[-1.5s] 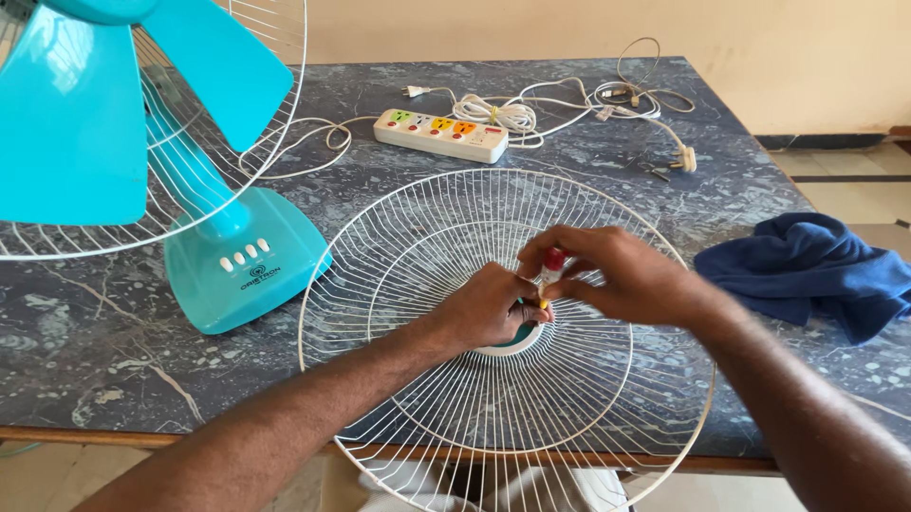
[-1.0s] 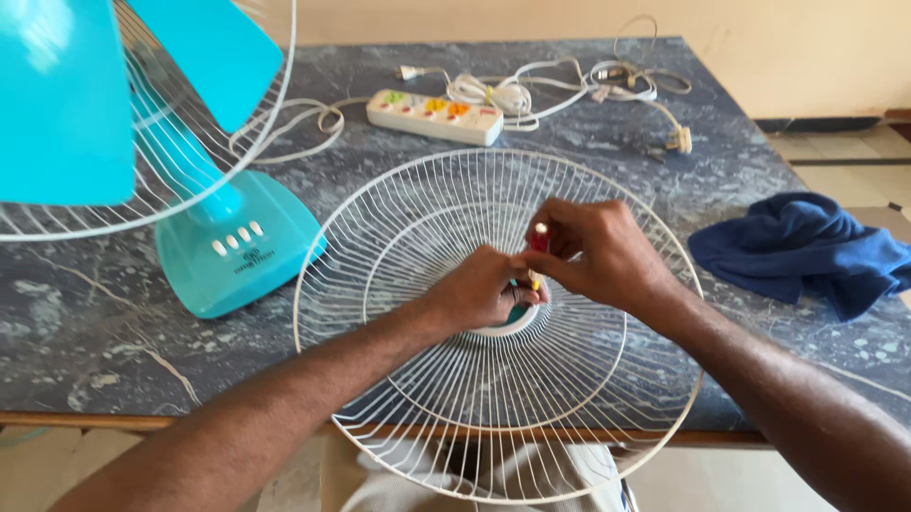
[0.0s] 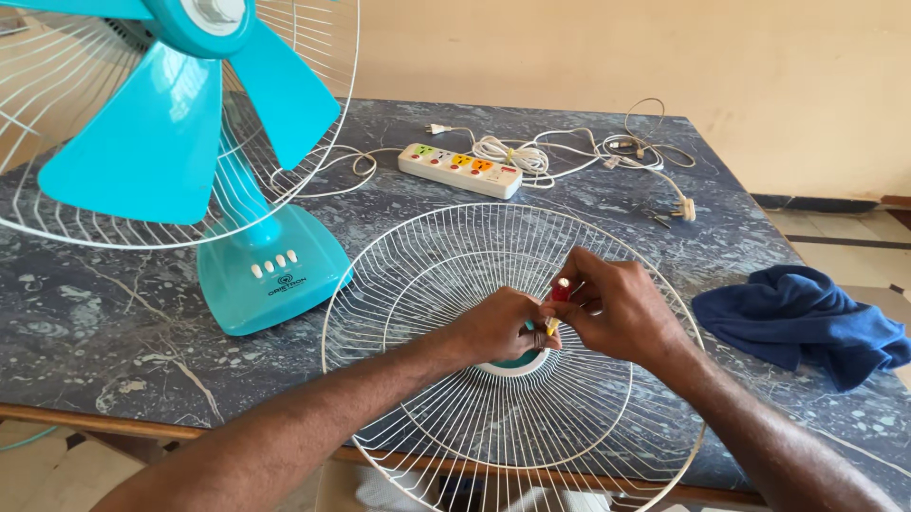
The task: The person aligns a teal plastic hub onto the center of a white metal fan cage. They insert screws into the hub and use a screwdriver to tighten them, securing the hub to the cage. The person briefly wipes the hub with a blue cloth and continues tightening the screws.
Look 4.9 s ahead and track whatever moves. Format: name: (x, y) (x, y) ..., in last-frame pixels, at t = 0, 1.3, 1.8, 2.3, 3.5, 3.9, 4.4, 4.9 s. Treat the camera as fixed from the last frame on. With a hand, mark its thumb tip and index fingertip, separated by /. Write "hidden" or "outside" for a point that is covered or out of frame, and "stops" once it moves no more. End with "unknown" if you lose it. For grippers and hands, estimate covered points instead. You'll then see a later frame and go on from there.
white wire fan cage with teal hub: (512, 350) (509, 334) (521, 350) (514, 344) (524, 326) (522, 326) stops
red and yellow screwdriver: (555, 307) (559, 287) (563, 302) (557, 301) (496, 283) (504, 298) (479, 291) (480, 293)
left hand: (556, 351)/(556, 341) (552, 325)/(558, 328) (556, 340)/(563, 342) (551, 339)/(562, 341) (488, 326)/(491, 318) (487, 328)/(493, 326) stops
right hand: (553, 307)/(564, 285) (566, 283)/(555, 268) (570, 296)/(551, 277) (568, 291)/(556, 276) (511, 281)/(496, 262) (497, 301)/(522, 287) (488, 285)/(476, 273) (481, 292)/(477, 276)

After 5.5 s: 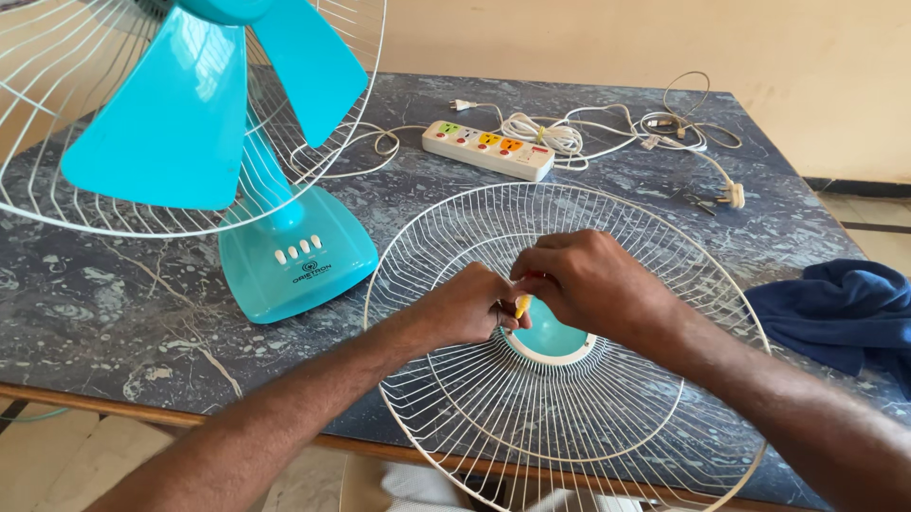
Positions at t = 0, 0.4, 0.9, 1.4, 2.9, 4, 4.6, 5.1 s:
red and yellow screwdriver: (524, 302) (519, 311) (517, 305) (519, 308) (506, 315) (502, 310) (509, 310) (552, 278)
left hand: (518, 320)/(525, 320) (514, 327)/(518, 317) (515, 329)/(515, 321) (513, 321)/(518, 313) (515, 318)/(517, 311) (515, 326)/(515, 310) (513, 330)/(518, 312) (511, 353)/(505, 299)
right hand: (514, 290)/(521, 281) (502, 294)/(519, 277) (509, 305)/(529, 289) (540, 302)/(507, 294) (500, 302)/(507, 304) (509, 315)/(508, 303) (536, 302)/(517, 299) (558, 293)/(544, 266)

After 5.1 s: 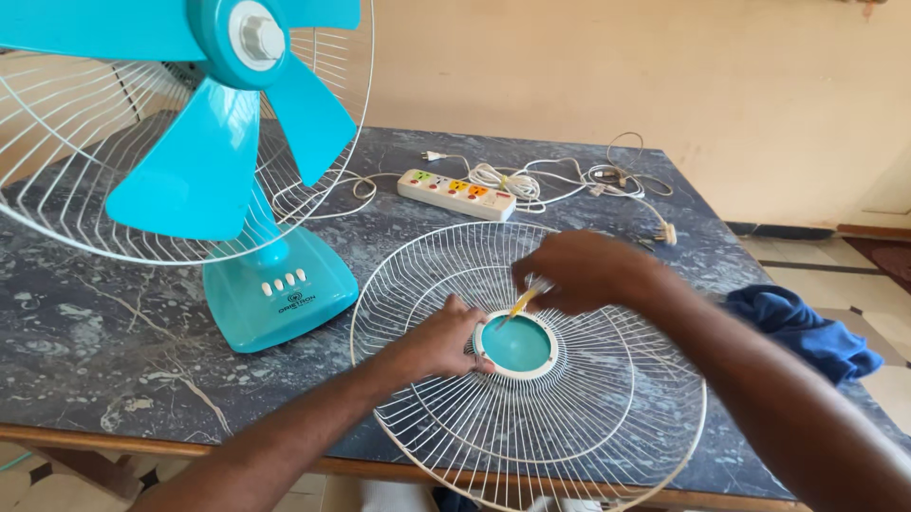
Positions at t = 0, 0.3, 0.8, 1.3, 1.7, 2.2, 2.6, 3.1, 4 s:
red and yellow screwdriver: (525, 299) (559, 280) (553, 288) (541, 288) (491, 286) (482, 286) stops
left hand: (490, 373)/(483, 324) (477, 376)/(482, 295) (444, 344)/(508, 308) (438, 334)/(508, 317) (475, 323)/(480, 296) (475, 324)/(487, 323) (478, 322)/(492, 326) stops
right hand: (531, 311)/(517, 289) (560, 288)/(560, 281) (547, 302)/(549, 287) (536, 299)/(531, 284) (491, 298)/(482, 280) (482, 296)/(475, 278) (481, 291)/(476, 272) stops

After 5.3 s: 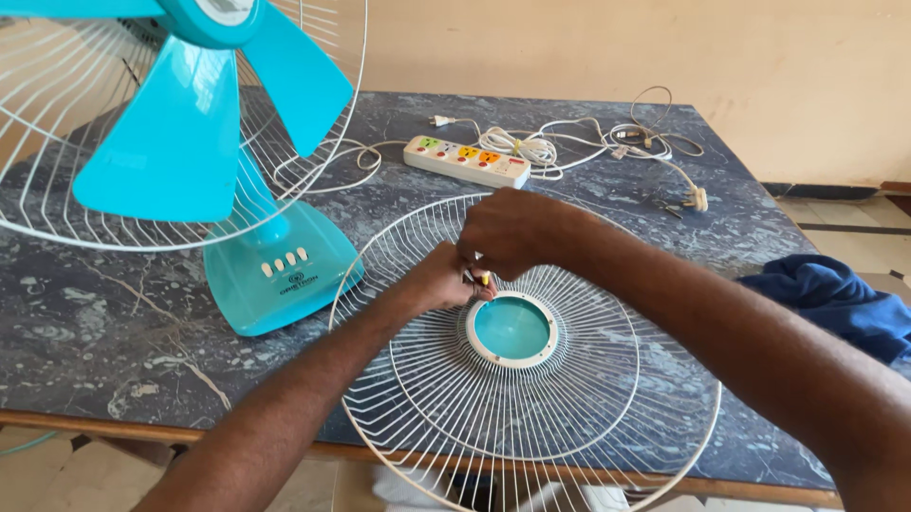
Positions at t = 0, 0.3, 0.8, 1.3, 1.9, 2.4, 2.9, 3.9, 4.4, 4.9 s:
red and yellow screwdriver: (483, 274) (481, 279) (490, 274) (482, 274) (489, 268) (571, 206) (595, 217) (624, 210) (607, 211) (599, 210)
left hand: (491, 297)/(492, 289) (489, 300)/(491, 290) (487, 292)/(491, 283) (483, 296)/(491, 281) (485, 297)/(486, 286) (485, 299)/(499, 285) (484, 307)/(498, 286) (520, 320)/(506, 291) (521, 331)/(516, 297) (483, 308)/(485, 285)
right hand: (482, 267)/(486, 262) (480, 260)/(495, 250) (478, 263)/(484, 240) (500, 259)/(486, 256) (505, 263)/(492, 251) (554, 226)/(542, 208) (569, 228)/(555, 216) (573, 226)/(557, 211) (568, 226)/(550, 215) (571, 238)/(551, 221)

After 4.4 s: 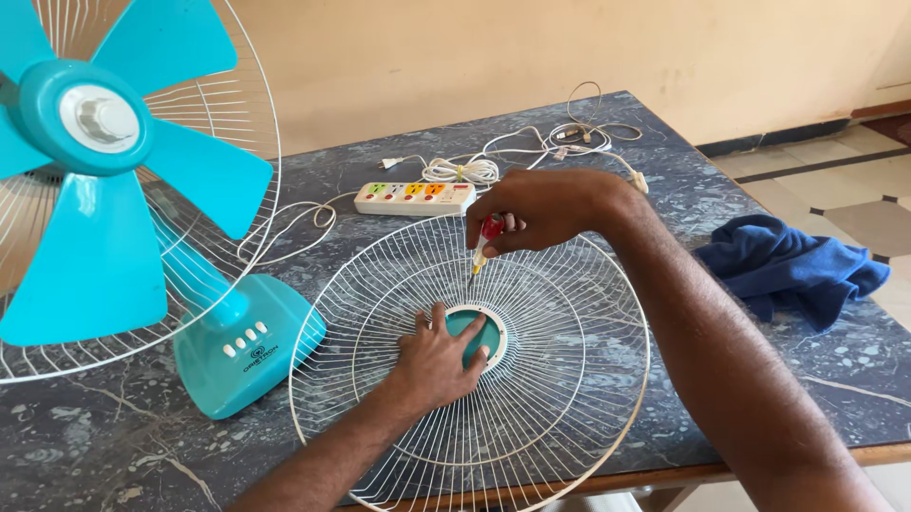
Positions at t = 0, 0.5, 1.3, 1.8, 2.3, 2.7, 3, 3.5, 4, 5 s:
red and yellow screwdriver: (483, 249) (487, 249) (542, 175) (574, 221) (577, 230) (592, 236) stops
blue cloth: (791, 267) (791, 267) (791, 267) (791, 267) (791, 267) (734, 289) (711, 230) (436, 341) (448, 343) (462, 297)
left hand: (483, 356)/(476, 322) (442, 341)/(444, 317) (428, 378)/(436, 326) (449, 391)/(439, 310) (449, 388)/(437, 304) (451, 381)/(444, 300) (450, 387)/(442, 303) (448, 387)/(458, 324) (446, 389)/(442, 314) (458, 386)/(450, 300)
right hand: (487, 254)/(472, 245) (493, 265)/(475, 250) (547, 191)/(542, 167) (576, 227)/(571, 214) (578, 242)/(577, 219) (737, 239)/(758, 215) (751, 189)/(766, 172) (455, 354)/(439, 327) (481, 360)/(451, 354) (447, 293)/(420, 278)

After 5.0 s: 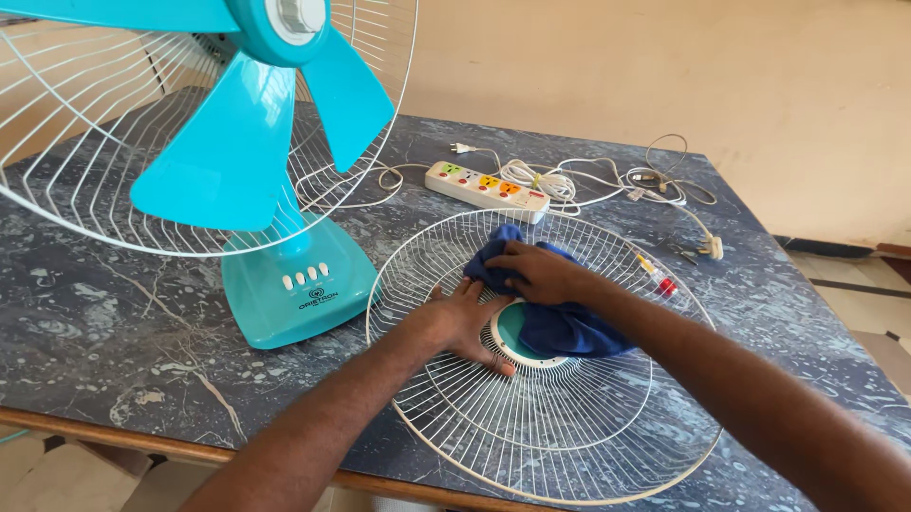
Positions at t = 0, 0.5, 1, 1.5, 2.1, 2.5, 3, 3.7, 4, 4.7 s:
white wire fan cage with teal hub: (535, 337) (536, 334) (536, 333) (527, 340) (523, 339) (521, 340) (523, 340) (518, 341) (515, 334) (520, 326)
blue cloth: (548, 296) (548, 286) (558, 284) (563, 280) (565, 280) (562, 281) (563, 281) (562, 281) (562, 281) (575, 307)
left hand: (508, 381)/(509, 296) (507, 376)/(507, 296) (511, 275)/(492, 269) (465, 211)/(463, 209) (464, 207)/(457, 219) (457, 207)/(459, 213) (458, 211)/(449, 215) (453, 205)/(451, 220) (450, 213)/(451, 211) (478, 333)/(481, 272)
right hand: (509, 288)/(486, 265) (512, 270)/(501, 241) (506, 274)/(502, 239) (508, 272)/(504, 240) (507, 273)/(503, 241) (507, 275)/(501, 243) (507, 274)/(502, 243) (507, 275)/(501, 243) (506, 270)/(504, 239) (525, 248)/(522, 238)

